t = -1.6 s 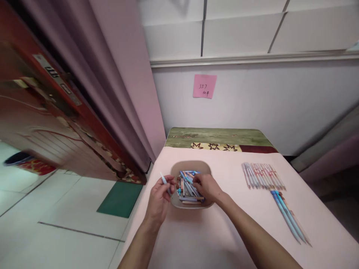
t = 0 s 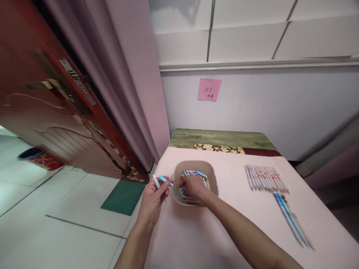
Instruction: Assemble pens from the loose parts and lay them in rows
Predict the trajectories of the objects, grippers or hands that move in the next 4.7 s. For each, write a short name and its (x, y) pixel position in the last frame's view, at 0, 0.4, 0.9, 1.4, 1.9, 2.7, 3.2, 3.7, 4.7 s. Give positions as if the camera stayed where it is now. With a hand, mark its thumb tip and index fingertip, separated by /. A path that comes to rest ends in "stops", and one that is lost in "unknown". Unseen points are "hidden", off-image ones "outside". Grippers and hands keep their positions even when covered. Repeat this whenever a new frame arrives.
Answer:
light blue pen: (158, 183) (157, 183) (160, 182) (162, 183) (163, 183) (163, 184) (167, 186) (167, 185) (168, 182)
left hand: (170, 182)/(167, 179) (170, 182)/(167, 180) (169, 181)/(166, 174) (171, 181)/(168, 176) (172, 181)/(169, 176) (172, 182)/(169, 177) (176, 184)/(172, 180) (175, 184)/(172, 180) (178, 181)/(176, 178)
right hand: (186, 188)/(183, 186) (192, 182)/(192, 181) (201, 178)/(200, 176) (191, 187)/(189, 188) (188, 193)/(185, 193) (203, 185)/(201, 184) (195, 183)/(195, 180) (197, 197)/(193, 198) (184, 183)/(186, 180)

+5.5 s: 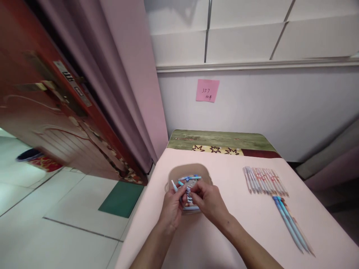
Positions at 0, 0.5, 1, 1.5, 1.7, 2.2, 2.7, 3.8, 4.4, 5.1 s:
light blue pen: (176, 188) (160, 189) (157, 189) (159, 188) (161, 188) (180, 190) (192, 198) (209, 205) (209, 196) (208, 195)
left hand: (188, 186)/(186, 184) (172, 184)/(172, 185) (168, 185)/(168, 184) (169, 184)/(169, 184) (171, 184)/(170, 184) (191, 188)/(185, 188) (203, 194)/(200, 194) (192, 181)/(192, 180) (203, 187)/(201, 184) (209, 191)/(206, 187)
right hand: (193, 192)/(191, 196) (198, 181)/(196, 182) (195, 183)/(192, 185) (182, 183)/(183, 179) (187, 179)/(187, 179) (198, 194)/(195, 194) (206, 199)/(206, 200) (216, 214)/(211, 209) (221, 208)/(217, 204) (225, 208)/(221, 209)

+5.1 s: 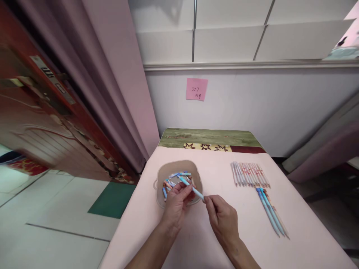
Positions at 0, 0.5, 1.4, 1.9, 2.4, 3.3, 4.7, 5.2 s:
light blue pen: (192, 189) (190, 189) (193, 193) (184, 200) (165, 203) (168, 201) (208, 221) (258, 211)
small blue pen cap: hidden hidden hidden hidden hidden (180, 169) (196, 181) (240, 184)
left hand: (192, 186)/(191, 182) (191, 185)/(189, 182) (193, 187)/(191, 184) (181, 190)/(180, 187) (168, 191)/(167, 188) (175, 191)/(176, 187) (204, 202)/(203, 198) (231, 217)/(226, 211)
right hand: (207, 200)/(204, 202) (202, 202)/(203, 201) (198, 205)/(200, 206) (198, 203)/(195, 206) (180, 178)/(180, 179) (177, 168)/(176, 166) (211, 208)/(211, 206) (256, 222)/(255, 221)

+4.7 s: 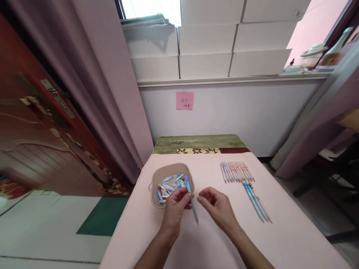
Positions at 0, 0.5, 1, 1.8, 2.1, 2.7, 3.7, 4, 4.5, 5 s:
beige plastic basket of pen parts: (172, 185) (172, 185) (172, 185) (172, 185) (172, 196) (183, 207) stops
light blue pen: (192, 200) (234, 195) (251, 195) (249, 207) stops
small blue pen cap: (186, 179) (227, 179) (244, 183) (242, 186) stops
pale blue pen lower barrel: hidden hidden hidden hidden hidden hidden (187, 199) (185, 206) stops
left hand: (192, 193)/(192, 191) (217, 206)/(215, 203) (210, 216)/(209, 215) (190, 216)/(193, 206) (176, 223)/(184, 218) (180, 225)/(185, 213) unknown
right hand: (198, 197)/(200, 197) (240, 210)/(240, 210) (257, 206)/(257, 207) (238, 201)/(240, 203) (215, 205)/(216, 206) (197, 200)/(194, 199) (189, 202)/(188, 200) (187, 207)/(186, 216) (184, 209)/(190, 208) (183, 209)/(185, 205)

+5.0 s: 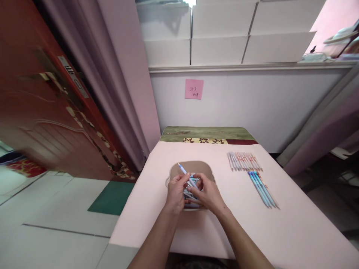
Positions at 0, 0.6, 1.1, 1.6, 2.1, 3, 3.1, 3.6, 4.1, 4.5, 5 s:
periwinkle pen upper barrel with blue top: (183, 171) (178, 169) (183, 173) (182, 176) (179, 177) (160, 171) (160, 171) (163, 171) (167, 173) stops
pale blue pen lower barrel: (194, 185) (197, 181) (202, 184) (203, 181) (200, 186) (203, 183) (201, 183) (200, 185) (199, 173) hidden hidden
thin white pen refill: hidden hidden (191, 179) (191, 179) (189, 183) (177, 175) (177, 176) (181, 178) hidden hidden hidden
left hand: (190, 173)/(190, 176) (185, 172)/(183, 172) (188, 178)/(186, 177) (188, 180)/(187, 177) (189, 179)/(187, 179) (171, 170)/(169, 172) (170, 171)/(169, 173) (173, 171)/(171, 173) (179, 174)/(174, 174) (178, 177)/(176, 176) (175, 176)/(176, 173)
right hand: (191, 186)/(193, 183) (199, 184)/(200, 185) (203, 187)/(204, 185) (202, 182)/(200, 180) (194, 186)/(195, 187) (202, 184)/(200, 183) (201, 185)/(198, 184) (198, 186)/(195, 185) (200, 178)/(200, 179) (200, 180)/(200, 179) (196, 178)/(195, 180)

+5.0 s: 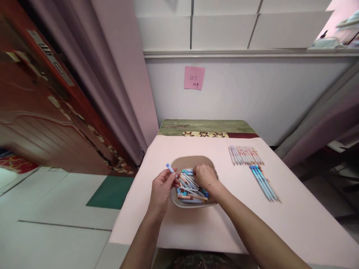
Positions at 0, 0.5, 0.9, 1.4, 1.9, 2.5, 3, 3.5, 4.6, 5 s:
periwinkle pen upper barrel with blue top: (171, 169) (175, 172) (183, 176) (183, 183) (169, 173) (166, 173) (166, 172) (166, 172) (165, 173) (163, 174)
left hand: (177, 172)/(177, 169) (180, 174)/(181, 172) (186, 176)/(187, 174) (191, 179)/(193, 177) (169, 174)/(172, 171) (168, 173)/(170, 170) (168, 172)/(170, 170) (168, 172)/(170, 170) (167, 173)/(169, 170) (164, 174)/(167, 171)
right hand: (197, 174)/(196, 175) (196, 170)/(197, 171) (198, 184)/(194, 185) (195, 181)/(196, 182) (201, 173)/(201, 175) (192, 177)/(195, 175) (186, 185)/(186, 185) (186, 187)/(186, 187) (188, 181)/(187, 182) (189, 178)/(187, 178)

